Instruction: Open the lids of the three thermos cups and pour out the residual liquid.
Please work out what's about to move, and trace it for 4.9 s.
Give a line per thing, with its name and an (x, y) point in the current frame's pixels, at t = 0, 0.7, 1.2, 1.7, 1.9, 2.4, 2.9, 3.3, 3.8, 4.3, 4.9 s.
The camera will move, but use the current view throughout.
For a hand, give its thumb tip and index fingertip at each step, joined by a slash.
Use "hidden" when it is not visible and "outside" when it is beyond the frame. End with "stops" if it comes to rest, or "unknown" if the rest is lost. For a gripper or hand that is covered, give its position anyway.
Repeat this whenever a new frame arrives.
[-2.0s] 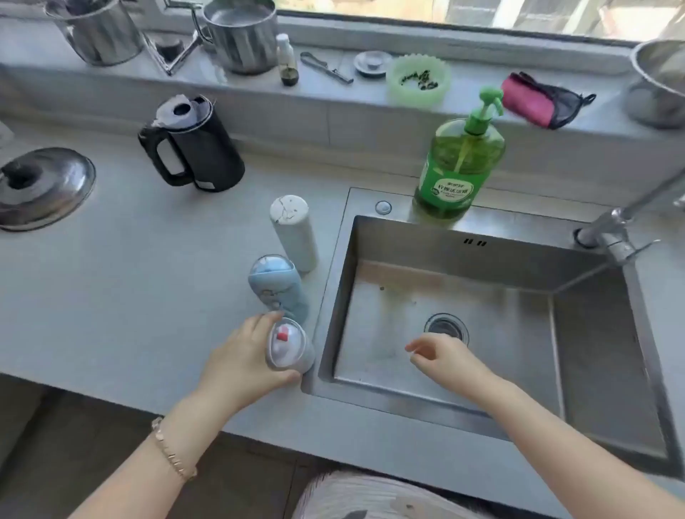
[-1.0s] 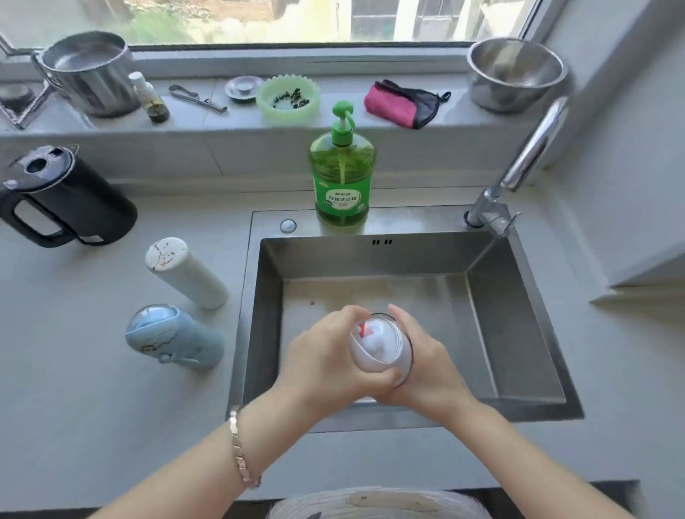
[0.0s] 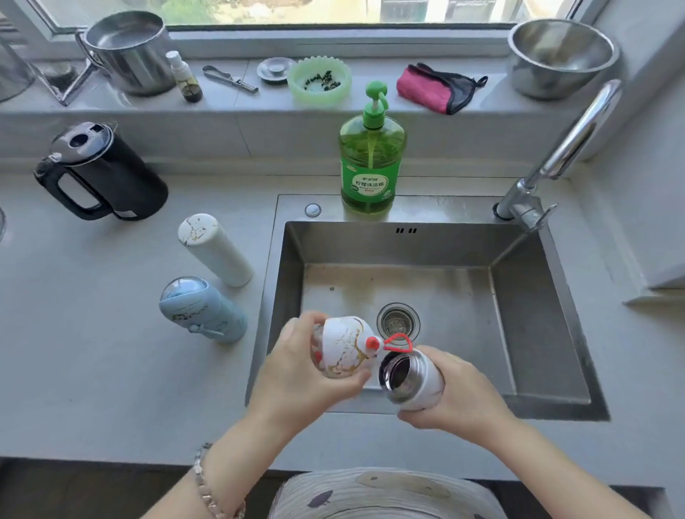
short white patterned thermos body: (413, 380) (448, 370) (262, 358) (202, 370) (205, 366) stops
white domed lid with red loop: (347, 346) (280, 380) (168, 376) (150, 344) (162, 352) (152, 350) (158, 358) stops
light blue thermos body: (219, 318) (219, 318) (219, 318) (219, 318) (219, 318) (226, 328) (315, 311) (379, 362) (406, 351) (412, 353) (441, 351)
light blue domed lid with loop: (186, 301) (186, 301) (186, 301) (186, 301) (186, 301) (211, 300) (241, 292) (320, 350) (354, 336) (281, 324) (257, 320)
left hand: (371, 377)/(338, 333) (293, 394)/(266, 360) (180, 380)/(148, 362) (159, 345)/(126, 337) (172, 347)/(145, 346) (156, 339)/(132, 312) (279, 320)/(269, 259) (347, 341)/(341, 312) (371, 369)/(355, 326) (295, 347)/(270, 307) (275, 338)/(249, 304)
right hand: (402, 418)/(396, 360) (429, 382)/(443, 354) (257, 392)/(270, 336) (239, 386)/(232, 340) (254, 342)/(252, 308) (217, 338)/(220, 300) (304, 342)/(302, 287) (369, 387)/(364, 328) (400, 376)/(397, 317) (423, 375)/(421, 333) (447, 376)/(453, 335)

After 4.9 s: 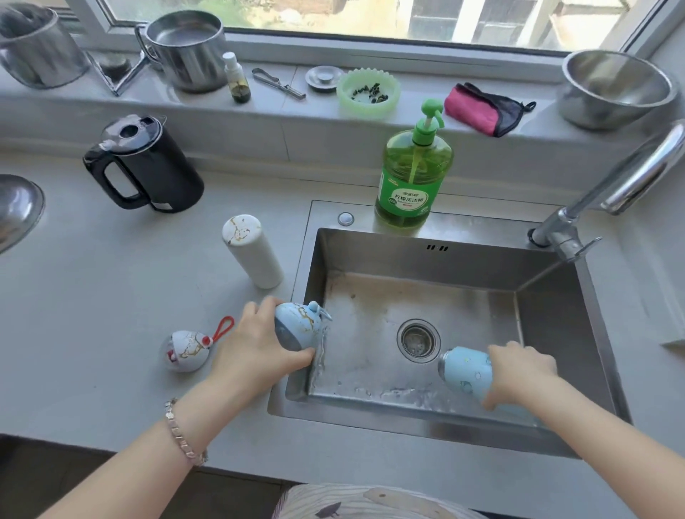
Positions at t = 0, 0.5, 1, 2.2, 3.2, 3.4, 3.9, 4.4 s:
light blue thermos body: (471, 372) (267, 296) (256, 311) stops
light blue domed lid with loop: (299, 325) (186, 298) (200, 278) (198, 309) stops
tall white thermos body: (258, 260) (258, 260) (258, 260) (376, 342) (480, 389) (479, 377) (512, 387) (272, 238)
flat white lid with branch pattern: (242, 231) (242, 231) (242, 231) (341, 325) (349, 361) (338, 359) (340, 353) (165, 252)
left hand: (312, 345)/(287, 308) (208, 313)/(178, 286) (213, 292)/(191, 274) (368, 334)/(338, 322) (363, 377)/(347, 325) (352, 375)/(336, 326) (356, 367)/(339, 317) (200, 268)/(170, 234)
right hand: (477, 400)/(484, 357) (252, 326)/(260, 282) (294, 309)/(293, 271) (374, 372)/(372, 326) (463, 405)/(474, 368) (474, 395)/(474, 356) (492, 398)/(495, 369) (268, 268)/(282, 234)

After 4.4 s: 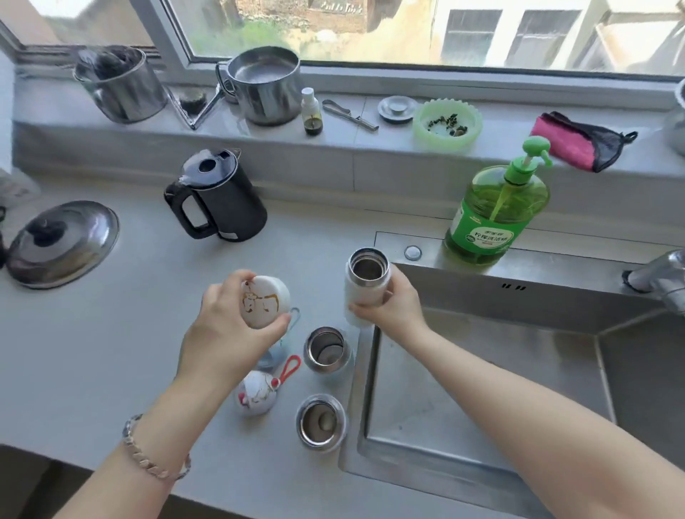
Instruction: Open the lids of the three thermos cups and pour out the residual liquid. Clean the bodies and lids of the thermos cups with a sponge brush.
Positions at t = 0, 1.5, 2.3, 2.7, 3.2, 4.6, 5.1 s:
tall white thermos body: (366, 286) hidden hidden hidden (342, 289) stops
flat white lid with branch pattern: (264, 301) hidden hidden hidden (289, 293) stops
yellow sponge brush with blue handle: hidden hidden hidden hidden (627, 371) (576, 202) (569, 227)
left hand: (289, 313)/(259, 275) (591, 222)/(575, 232) outside unknown
right hand: (347, 309)/(363, 273) outside unknown

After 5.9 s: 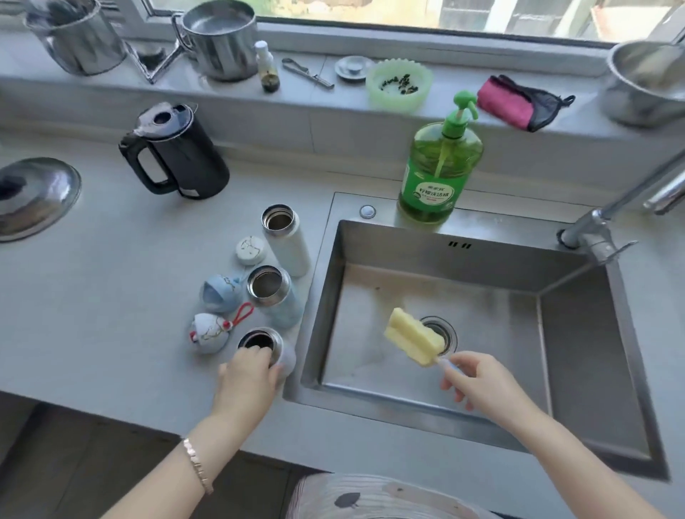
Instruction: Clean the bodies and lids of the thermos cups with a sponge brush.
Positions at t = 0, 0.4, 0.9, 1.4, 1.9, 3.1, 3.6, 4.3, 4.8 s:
short white patterned thermos body: (270, 351) (413, 330) (439, 311) (440, 314) (427, 308) (438, 365) (449, 379) (419, 332) (428, 329)
yellow sponge brush with blue handle: (422, 341) (442, 325) (513, 321) (516, 307) (501, 311) (520, 316) (516, 320) (481, 334) (478, 328)
left hand: (281, 373)/(270, 379) (407, 317)/(419, 334) (443, 301)/(461, 312) (454, 303)/(466, 310) (433, 284)/(447, 302) (435, 346)/(442, 351) (446, 341)/(454, 356) (437, 343)/(451, 330) (441, 335)/(458, 326)
right hand: (441, 366)/(435, 372) (477, 367)/(455, 353) (539, 375)/(519, 350) (533, 345)/(515, 318) (511, 351)/(494, 331) (501, 365)/(497, 332) (497, 405)/(515, 336) (508, 363)/(488, 359) (499, 362)/(482, 368)

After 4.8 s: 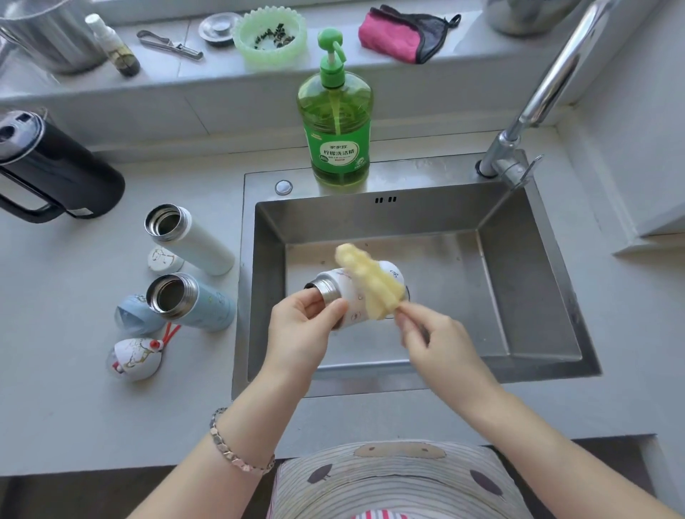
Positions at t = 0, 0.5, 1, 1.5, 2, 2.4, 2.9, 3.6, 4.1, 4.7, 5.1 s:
short white patterned thermos body: (353, 294) (357, 286) (341, 270) (351, 283) (386, 304) (387, 289) (353, 290) (352, 287) (362, 276) (351, 291) (374, 321)
yellow sponge brush with blue handle: (376, 286) (368, 296) (388, 275) (369, 290) (423, 257) (424, 259) (399, 277) (380, 278) (365, 293) (399, 281) (409, 262)
left hand: (343, 302)/(351, 290) (329, 280)/(335, 287) (323, 261)/(323, 269) (330, 272)/(334, 284) (347, 277)/(354, 295) (357, 306)/(368, 290) (344, 303)/(354, 289) (332, 279)/(343, 289) (329, 269)/(341, 280) (328, 278)/(338, 290) (338, 296)/(349, 308)
right hand: (402, 313)/(384, 324) (395, 326)/(376, 324) (409, 308)/(393, 302) (392, 327)/(376, 323) (402, 334)/(404, 278) (415, 278)/(407, 288) (411, 305)/(397, 318) (402, 310)/(386, 314) (391, 323)/(377, 326) (413, 313)/(400, 327) (399, 335)/(394, 289)

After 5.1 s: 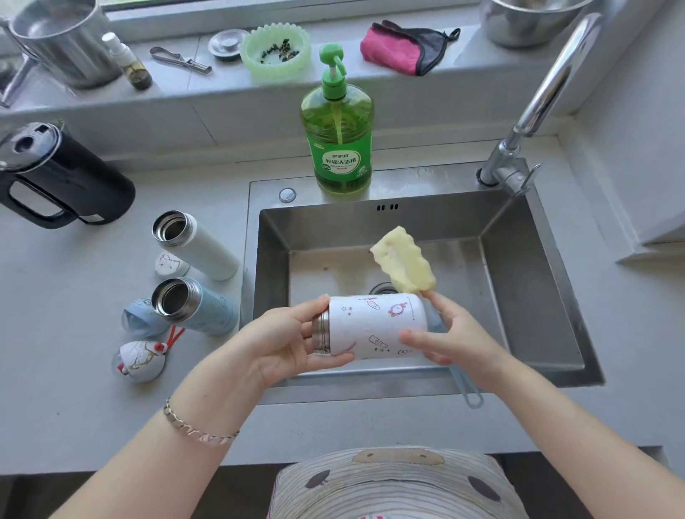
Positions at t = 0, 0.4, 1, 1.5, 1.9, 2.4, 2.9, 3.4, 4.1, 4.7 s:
short white patterned thermos body: (372, 326) (367, 302) (348, 298) (343, 290) (346, 294) (353, 307) (340, 269) (376, 314) (336, 318) (342, 327)
yellow sponge brush with blue handle: (407, 268) (433, 247) (385, 284) (405, 277) (408, 285) (405, 276) (394, 315) (415, 288) (414, 286) (383, 304)
left hand: (338, 301)/(348, 313) (336, 302)/(347, 300) (319, 288)/(338, 299) (306, 273)/(327, 290) (304, 277)/(328, 294) (315, 283)/(331, 300) (304, 249)/(321, 266) (370, 282)/(358, 291) (365, 309)/(341, 302) (372, 332)/(345, 306)
right hand: (397, 340)/(393, 294) (437, 266)/(423, 285) (401, 312)/(388, 327) (417, 306)/(405, 328) (418, 308)/(405, 328) (416, 300)/(401, 319) (410, 338)/(391, 350) (398, 330)/(390, 318) (442, 316)/(424, 316) (422, 332)/(402, 321)

